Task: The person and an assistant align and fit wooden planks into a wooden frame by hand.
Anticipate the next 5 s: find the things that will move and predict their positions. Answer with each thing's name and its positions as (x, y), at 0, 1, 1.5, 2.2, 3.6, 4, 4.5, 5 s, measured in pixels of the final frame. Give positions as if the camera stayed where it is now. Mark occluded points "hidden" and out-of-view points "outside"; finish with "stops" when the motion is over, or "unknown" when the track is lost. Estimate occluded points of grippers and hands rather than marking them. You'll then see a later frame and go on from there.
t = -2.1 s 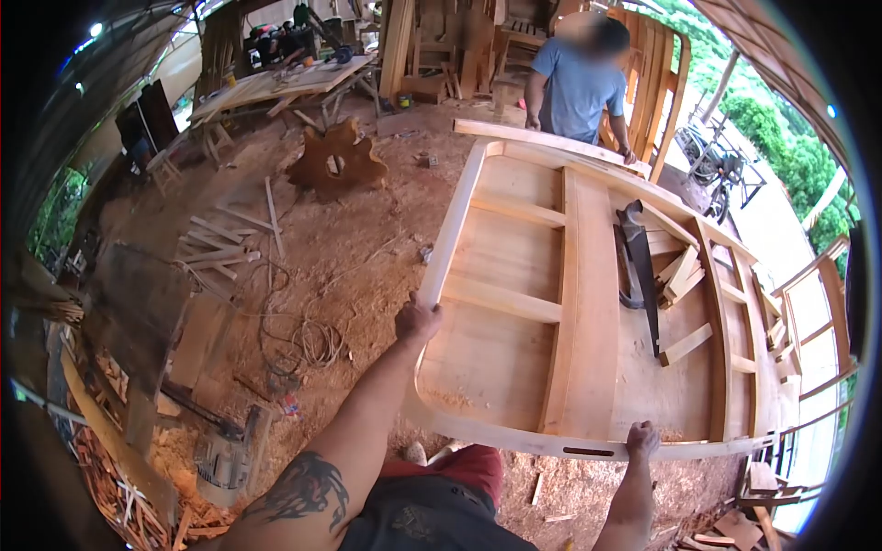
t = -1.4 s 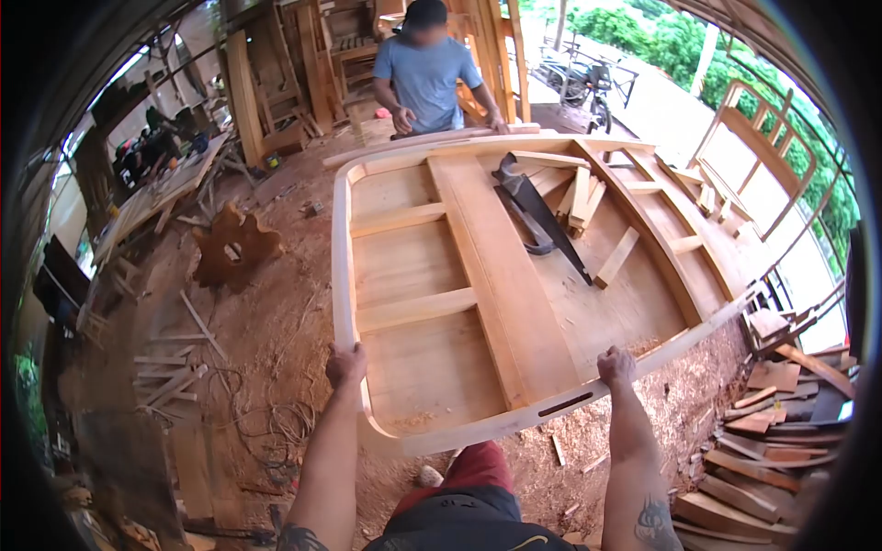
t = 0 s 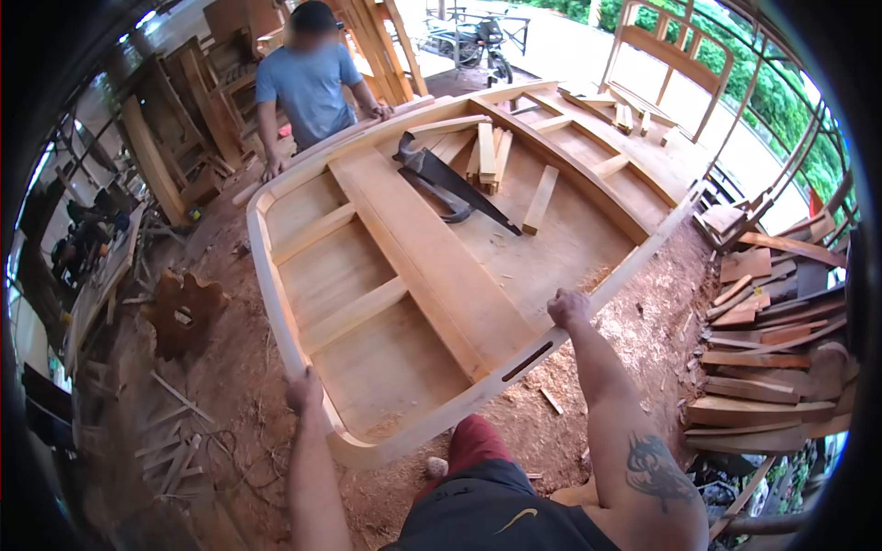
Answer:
large rounded wooden frame: (448, 248) (401, 257) stops

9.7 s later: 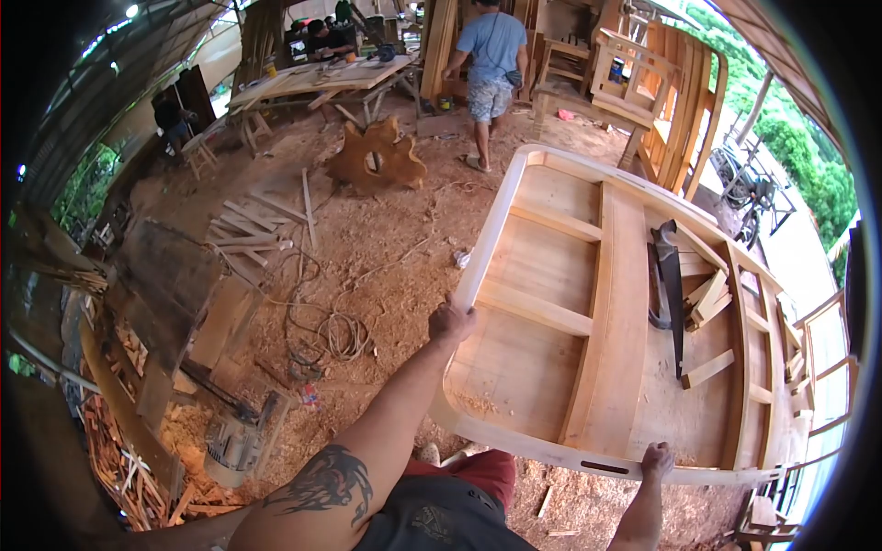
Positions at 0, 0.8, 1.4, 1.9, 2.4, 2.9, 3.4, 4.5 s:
large rounded wooden frame: (620, 309) (620, 308) (621, 307) (622, 309) (621, 309) (621, 308) (638, 334) (636, 335)

